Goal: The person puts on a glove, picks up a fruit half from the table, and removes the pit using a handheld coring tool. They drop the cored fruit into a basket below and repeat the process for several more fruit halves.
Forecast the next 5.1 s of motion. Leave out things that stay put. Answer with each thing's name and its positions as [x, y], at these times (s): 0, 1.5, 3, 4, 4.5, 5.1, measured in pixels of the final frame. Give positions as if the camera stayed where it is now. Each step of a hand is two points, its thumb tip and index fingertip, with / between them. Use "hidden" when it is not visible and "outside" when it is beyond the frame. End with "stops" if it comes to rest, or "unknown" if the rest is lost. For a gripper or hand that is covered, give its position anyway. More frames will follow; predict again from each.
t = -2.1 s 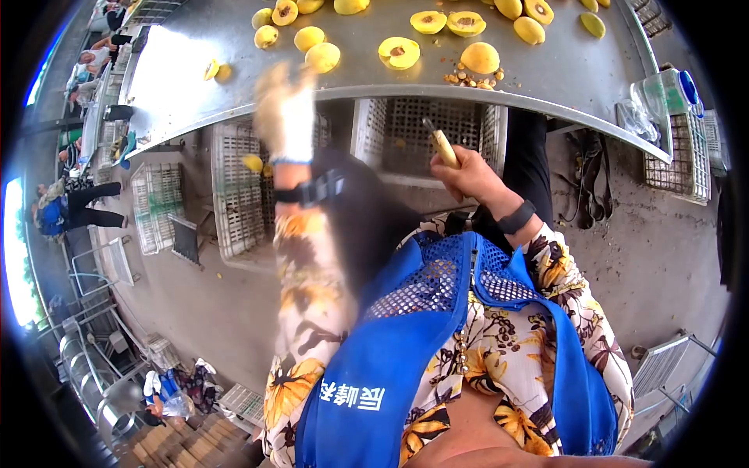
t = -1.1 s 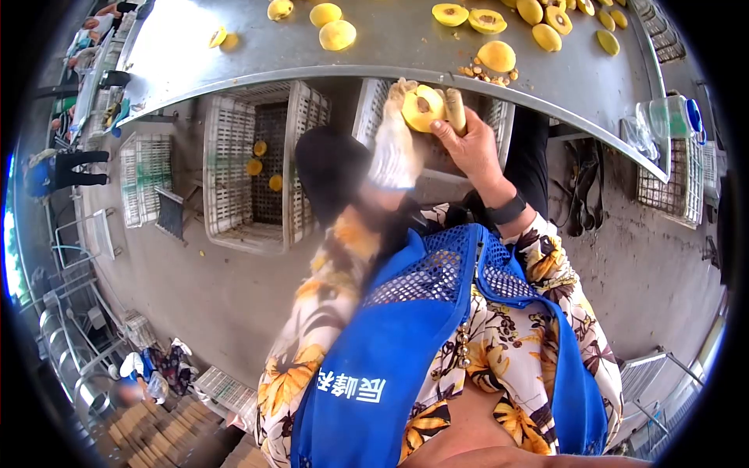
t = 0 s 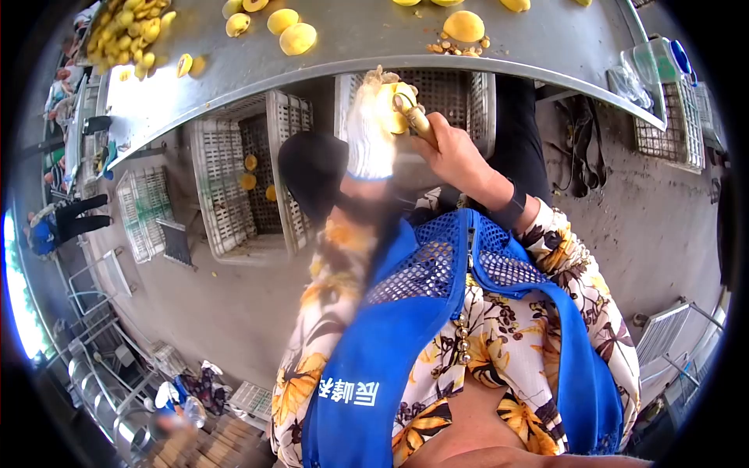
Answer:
wooden-handled coring tool: [417, 121] [417, 136] [394, 107] [405, 133] [404, 131] [417, 102]
yellow peach half: [397, 105] [416, 108] [246, 141] stops
yellow peach half: [297, 39] [297, 39] [336, 73] [386, 110] [377, 111] [394, 114]
left hand: [371, 74]/[395, 78] [402, 77]/[416, 85] [291, 55]/[337, 55] [377, 72]/[399, 100] [337, 76]/[383, 81] [370, 85]/[399, 87]
right hand: [414, 139]/[426, 127] [412, 173]/[414, 172] [399, 133]/[412, 121] [411, 160]/[425, 149] [407, 160]/[415, 157] [404, 123]/[418, 97]

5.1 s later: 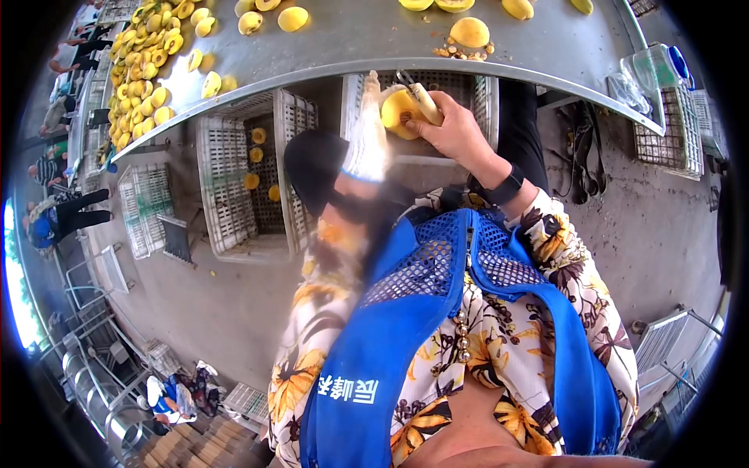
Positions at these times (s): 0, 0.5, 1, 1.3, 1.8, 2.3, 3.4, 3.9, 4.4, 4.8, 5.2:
wooden-handled coring tool: [424, 102] [421, 128] [415, 137] [416, 140] [417, 139] [433, 142] [410, 76] [431, 126] [425, 133] [419, 138] [418, 141]
yellow peach half: [401, 112] [398, 111] [400, 113] [405, 114] [413, 104] [299, 120] [249, 128] stops
yellow peach half: [293, 19] [293, 19] [293, 19] [293, 19] [293, 19] [293, 19] [391, 92] [400, 105] [408, 109] [403, 114] [411, 110]
left hand: [379, 83]/[407, 87] [369, 79]/[401, 90] [379, 86]/[401, 90] [388, 82]/[408, 93] [394, 75]/[405, 85] [258, 102]/[284, 101] [368, 63]/[399, 78] [377, 91]/[401, 89] [390, 89]/[407, 87] [388, 84]/[403, 95] [390, 82]/[410, 92]
right hand: [411, 122]/[424, 97] [418, 147]/[435, 141] [416, 156]/[425, 147] [417, 166]/[421, 165] [417, 170]/[411, 167] [434, 163]/[441, 157] [401, 104]/[408, 72] [430, 143]/[438, 130] [427, 154]/[436, 147] [420, 160]/[420, 152] [416, 172]/[414, 162]

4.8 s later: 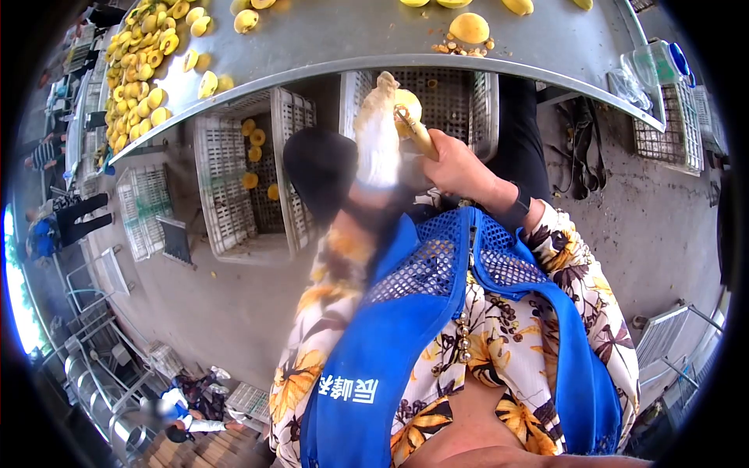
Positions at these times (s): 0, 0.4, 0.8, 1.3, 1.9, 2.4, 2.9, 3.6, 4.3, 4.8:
wooden-handled coring tool: [420, 136] [419, 139] [415, 135] [416, 142] [441, 112] [431, 126] [443, 139] [505, 102] [439, 103] [435, 117]
yellow peach half: [404, 111] [412, 107] [403, 110] [415, 112] [391, 102] [265, 133] [261, 159] stops
yellow peach half: [415, 1] [415, 1] [415, 1] [415, 1] [415, 1] [415, 1] [415, 1] [423, 8] [416, 98] [427, 99]
left hand: [387, 81]/[403, 92] [390, 79]/[410, 89] [391, 71]/[416, 86] [407, 85]/[418, 90] [353, 81]/[386, 82] [242, 121]/[248, 116] [442, 105]/[429, 98] [434, 15]/[427, 6] [391, 78]/[412, 81] [403, 73]/[424, 77]
right hand: [421, 158]/[421, 150] [417, 170]/[415, 160] [416, 171]/[411, 163] [417, 176]/[407, 168] [445, 147]/[434, 140] [429, 152]/[430, 149] [455, 158]/[454, 143] [493, 114]/[499, 109] [430, 118]/[446, 104] [438, 144]/[451, 135]

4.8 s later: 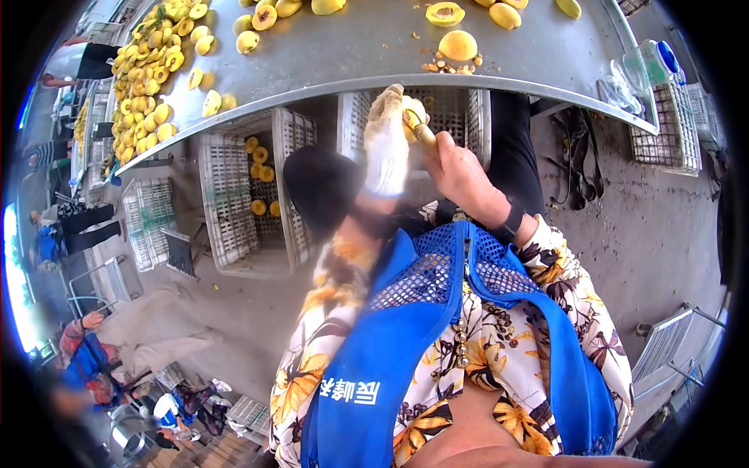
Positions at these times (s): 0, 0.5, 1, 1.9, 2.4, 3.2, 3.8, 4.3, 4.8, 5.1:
wooden-handled coring tool: [424, 136] [420, 157] [423, 162] [440, 119] [428, 133] [428, 135] [424, 142] [418, 144] [415, 152] [415, 153]
yellow peach half: [412, 119] [411, 125] [350, 148] [261, 190] stops
orange-yellow peach half: [458, 46] [458, 46] [458, 46] [400, 95] [410, 120] [417, 122] [411, 120] [404, 120] [412, 123] [414, 123]
left hand: [391, 95]/[411, 98] [393, 98]/[406, 104] [268, 110]/[264, 114] [363, 55]/[403, 66] [379, 84]/[412, 91] [386, 88]/[412, 96] [409, 107]/[408, 97] [383, 90]/[405, 102] [400, 92]/[408, 102] [401, 93]/[408, 100]
right hand: [427, 161]/[439, 153] [419, 180]/[419, 173] [425, 178]/[428, 171] [440, 142]/[448, 130] [435, 155]/[445, 148] [435, 160]/[442, 151] [415, 159]/[424, 158] [413, 171]/[415, 166] [412, 180]/[415, 177] [412, 186]/[410, 179]

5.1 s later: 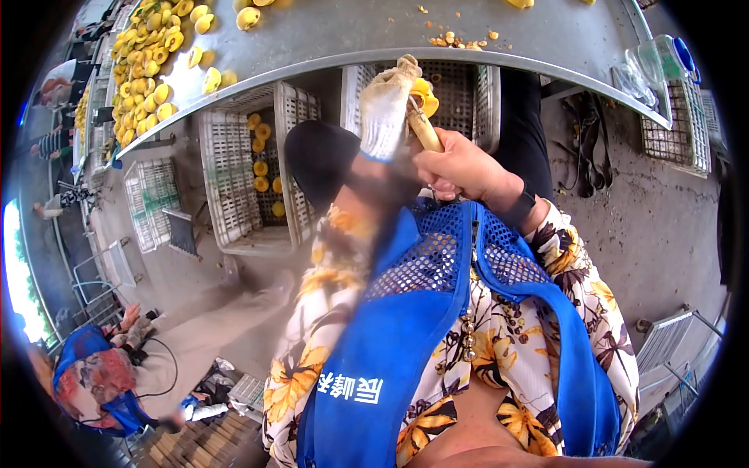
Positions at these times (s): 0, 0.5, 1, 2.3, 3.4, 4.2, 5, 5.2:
wooden-handled coring tool: [423, 129] [436, 101] [400, 83] outside outside outside outside outside
orange-yellow peach half: [423, 97] [369, 89] [383, 88] hidden hidden hidden hidden hidden
heap of yellow peach halves: hidden hidden hidden outside outside [449, 14] [472, 25] [472, 25]
left hand: [408, 65]/[416, 73] [337, 69]/[368, 74] [383, 97]/[382, 89] [277, 32]/[266, 29] outside outside outside outside
right hand: [419, 163]/[417, 156] [424, 138]/[420, 134] [409, 100]/[412, 96] [536, 13]/[538, 1] outside outside outside outside

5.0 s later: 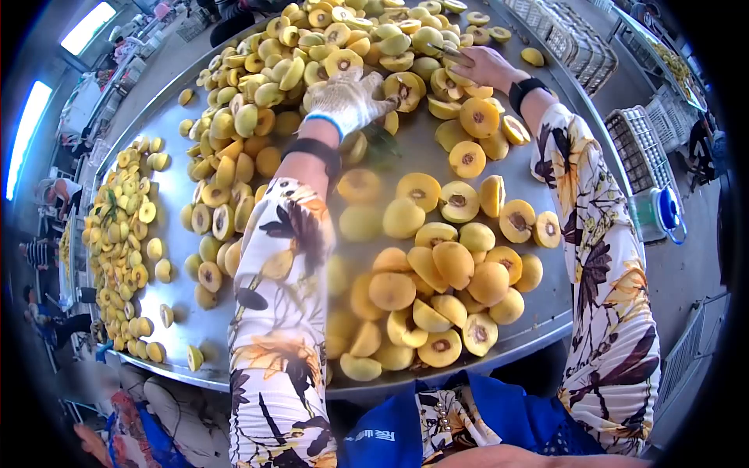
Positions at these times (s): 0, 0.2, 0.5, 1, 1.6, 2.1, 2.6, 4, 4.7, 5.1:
wooden-handled coring tool: [459, 57] [442, 56] [469, 85] [523, 162] [509, 290] [470, 408] [418, 426] [403, 432] [391, 434] [390, 438]
heap of yellow peach halves: [427, 287] [427, 287] [443, 246] [460, 260] [429, 210] stops
yellow peach half: hidden hidden hidden hidden hidden [439, 430] [383, 427] [375, 429] [373, 434] [373, 445]
left hand: [393, 103]/[374, 79] [413, 90]/[387, 72] [431, 132]/[411, 119] [516, 222]/[495, 193] [513, 240]/[498, 222] [423, 462]/[426, 433] [356, 433]/[365, 400] [324, 435]/[351, 405] [343, 426]/[364, 420] [350, 434]/[369, 437]
right hand: [454, 70]/[464, 64] [437, 69]/[442, 63] [445, 105]/[452, 99] [522, 179]/[532, 172] [594, 350]/[590, 335] [440, 429]/[441, 407] [396, 442]/[402, 426] [402, 446]/[412, 437] [392, 448]/[398, 442] [393, 450]/[393, 443]

